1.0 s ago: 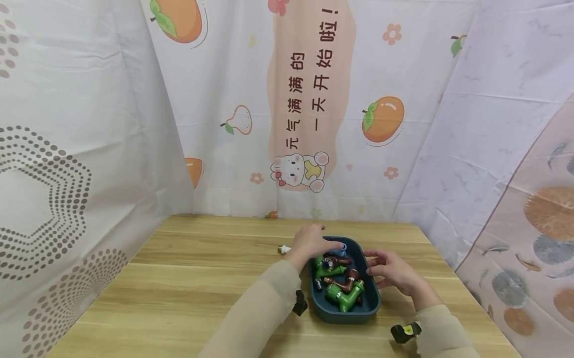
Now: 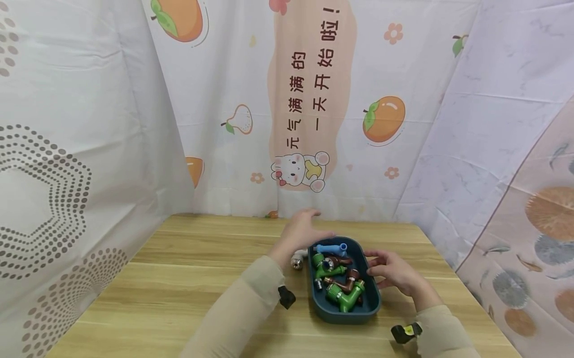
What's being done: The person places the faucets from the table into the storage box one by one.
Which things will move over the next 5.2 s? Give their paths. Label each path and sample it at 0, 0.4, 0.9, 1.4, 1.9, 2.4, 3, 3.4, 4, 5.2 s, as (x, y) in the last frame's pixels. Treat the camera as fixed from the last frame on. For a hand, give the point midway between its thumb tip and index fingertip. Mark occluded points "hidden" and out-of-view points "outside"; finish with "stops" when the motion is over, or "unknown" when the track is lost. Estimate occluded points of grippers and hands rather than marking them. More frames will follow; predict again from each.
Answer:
left hand: (328, 224) (318, 220) (311, 218) (304, 218) (294, 220) (291, 225) (291, 233) (291, 236) (290, 244) (284, 253)

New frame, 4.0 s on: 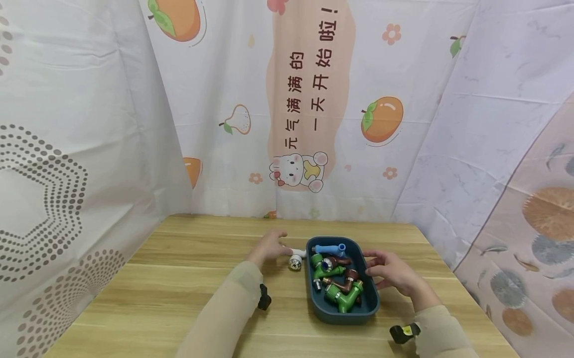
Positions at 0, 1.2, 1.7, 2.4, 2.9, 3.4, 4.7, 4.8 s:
white faucet: (295, 256) (294, 255) (293, 254) (292, 254) (292, 253) (290, 247) (286, 232) (286, 230)
left hand: (288, 245) (282, 253) (282, 254) (280, 255) (278, 256) (276, 250) (272, 234) (272, 233)

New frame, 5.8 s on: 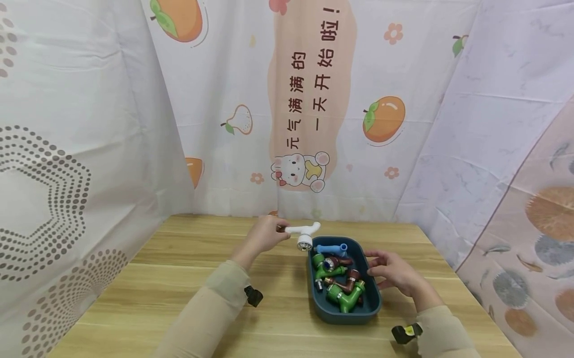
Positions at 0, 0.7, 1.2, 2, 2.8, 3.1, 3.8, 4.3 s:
white faucet: (303, 234) (317, 239) (327, 243) (337, 259) (341, 274) (338, 282) stops
left hand: (288, 233) (302, 239) (310, 240) (321, 256) (326, 269) (329, 270) (324, 260) (312, 243)

